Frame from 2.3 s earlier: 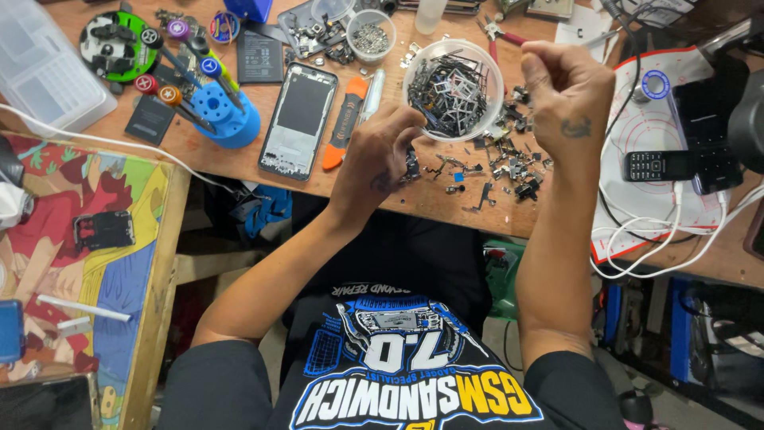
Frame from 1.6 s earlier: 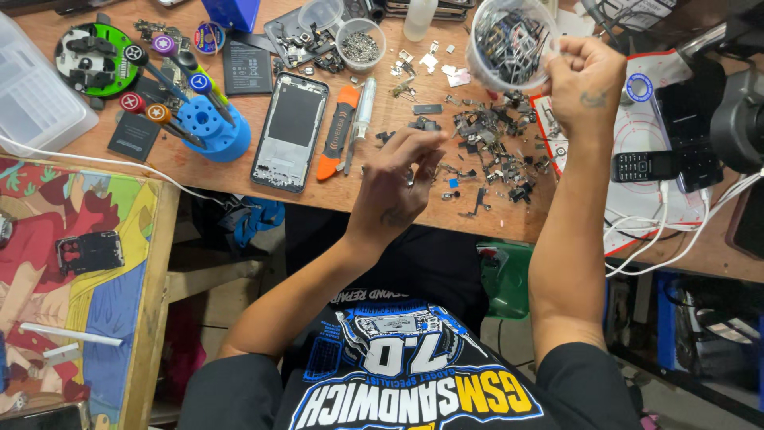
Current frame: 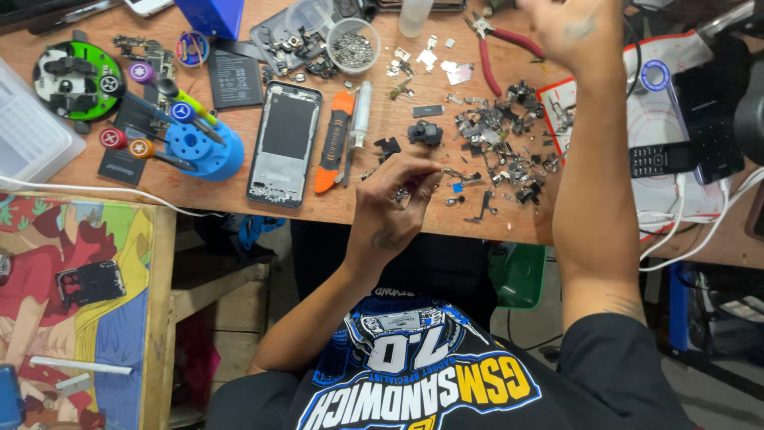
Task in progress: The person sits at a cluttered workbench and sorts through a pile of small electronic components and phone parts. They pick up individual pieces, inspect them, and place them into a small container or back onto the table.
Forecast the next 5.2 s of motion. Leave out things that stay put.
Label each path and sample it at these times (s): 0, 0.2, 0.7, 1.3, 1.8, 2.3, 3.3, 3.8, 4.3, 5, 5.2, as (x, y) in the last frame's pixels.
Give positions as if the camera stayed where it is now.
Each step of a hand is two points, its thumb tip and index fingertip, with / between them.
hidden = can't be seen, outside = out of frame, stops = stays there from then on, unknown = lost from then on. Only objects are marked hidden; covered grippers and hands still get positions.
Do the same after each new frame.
small dark rectangular strip: (427, 110) (427, 110) (427, 110) (427, 110) (427, 110) (427, 110) (454, 56) (416, 97) stops
pinkish silver metal shield plate: (460, 73) (460, 73) (460, 73) (460, 73) (460, 73) (460, 73) (460, 73) (456, 77) (455, 81) (463, 150) (457, 165)
left hand: (438, 177)/(436, 167) (454, 190)/(452, 180) (437, 201)/(435, 193) (446, 192)/(445, 184) (444, 186)/(442, 178) (453, 172)/(453, 163) (438, 170)/(438, 164) (438, 172)/(440, 163) (438, 172)/(439, 164) (439, 170)/(440, 161) (446, 173)/(442, 160)
right hand: (529, 6)/outside (485, 73)/(502, 61) (493, 66)/(495, 55) (456, 81)/(464, 75) (494, 102)/(489, 93) (468, 155)/(467, 146) (470, 56)/(466, 49) (455, 73)/(457, 54) (459, 82)/(468, 69) (471, 146)/(461, 139) (473, 167)/(459, 153)

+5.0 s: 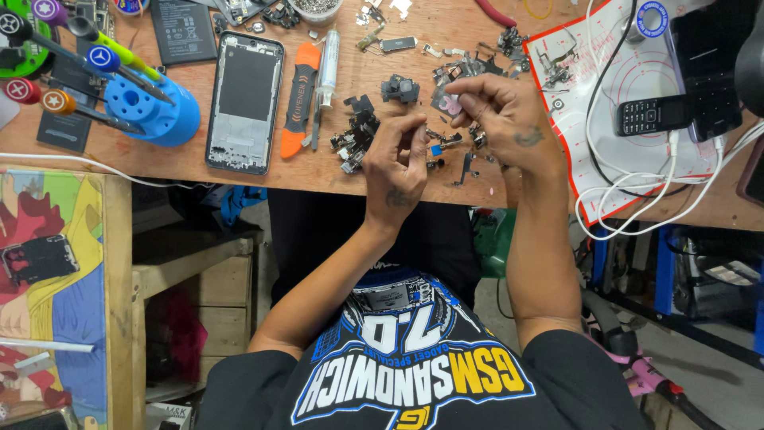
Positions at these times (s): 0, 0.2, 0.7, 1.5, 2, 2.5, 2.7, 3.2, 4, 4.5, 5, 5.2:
pinkish silver metal shield plate: (450, 104) (443, 121) (433, 131) (422, 125) (412, 115) (469, 150) (512, 201) (522, 251) hidden hidden hidden hidden
left hand: (423, 128)/(424, 117) (431, 131)/(426, 116) (428, 138)/(427, 121) (405, 132)/(401, 119) (396, 124)/(389, 111) (452, 159)/(461, 143) (502, 203)/(513, 189) (522, 270)/(523, 240) (471, 155)/(474, 149) (459, 157)/(458, 148) (476, 167)/(477, 138) (476, 167)/(473, 143)
right hand: (459, 98)/(448, 90) (462, 124)/(446, 107) (440, 140)/(438, 121) (389, 32)/(390, 36) outside (469, 160)/(473, 145) (516, 207)/(525, 193) (529, 258)/(533, 250) (510, 164)/(524, 147) (527, 134)/(531, 133) (502, 153)/(501, 162) (498, 150)/(498, 159)

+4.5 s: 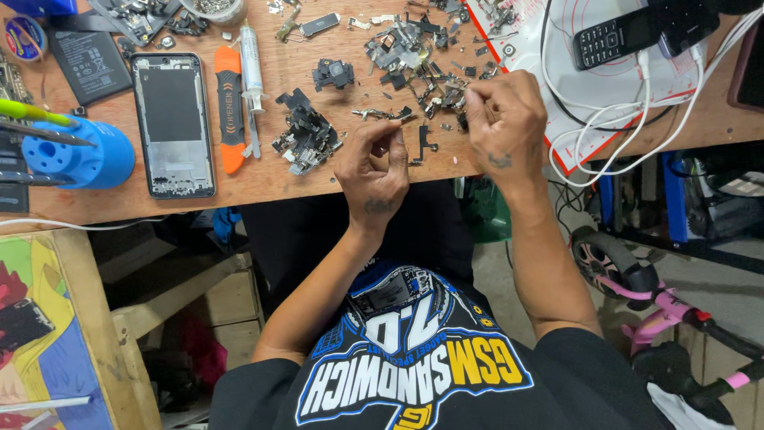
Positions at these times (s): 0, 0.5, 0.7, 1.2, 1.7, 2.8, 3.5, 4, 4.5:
small black phone module: hidden hidden hidden hidden (469, 117) hidden (465, 112) (470, 119) (458, 131)
left hand: (400, 133)/(395, 123) (420, 140)/(411, 108) (419, 139)/(409, 115) (409, 138)/(406, 123) (375, 127)/(371, 110) (411, 139)/(411, 123) (390, 129)/(394, 117) (391, 131)/(389, 120) (456, 148)/(453, 112)
right hand: (470, 91)/(473, 88) (447, 117)/(449, 127) (441, 115)/(445, 125) (425, 132)/(424, 125) (472, 133)/(479, 103) (465, 131)/(470, 119) (484, 123)/(477, 101) (472, 130)/(490, 110) (471, 136)/(475, 132)

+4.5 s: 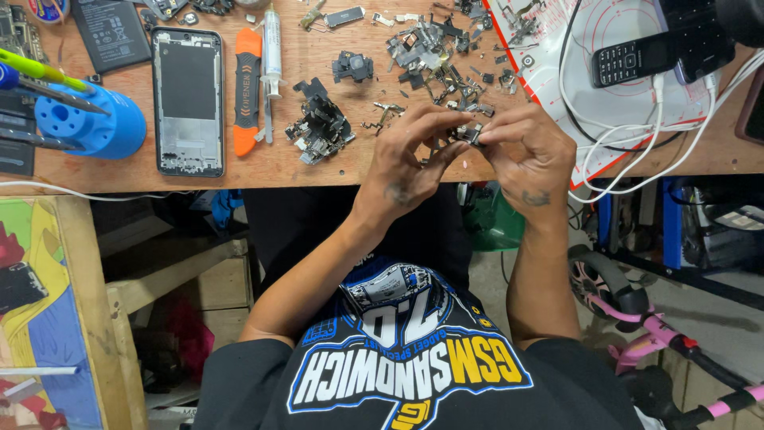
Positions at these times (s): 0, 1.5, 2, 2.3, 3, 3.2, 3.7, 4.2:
small black phone module: (470, 134) (426, 133) (389, 108) (358, 43) (337, 52) stops
left hand: (468, 150)/(468, 114) (418, 143)/(406, 98) (373, 110)/(370, 98) (328, 106)/(320, 85) (336, 124)/(332, 115) (354, 125)/(349, 116) (396, 99)/(396, 86) (390, 104)/(387, 94)
right hand: (483, 140)/(488, 136) (442, 141)/(452, 114) (401, 112)/(406, 100) (376, 33)/(379, 30) (455, 20)/(459, 13) (525, 38)/(530, 30) (474, 116)/(477, 97) (475, 109)/(474, 93)

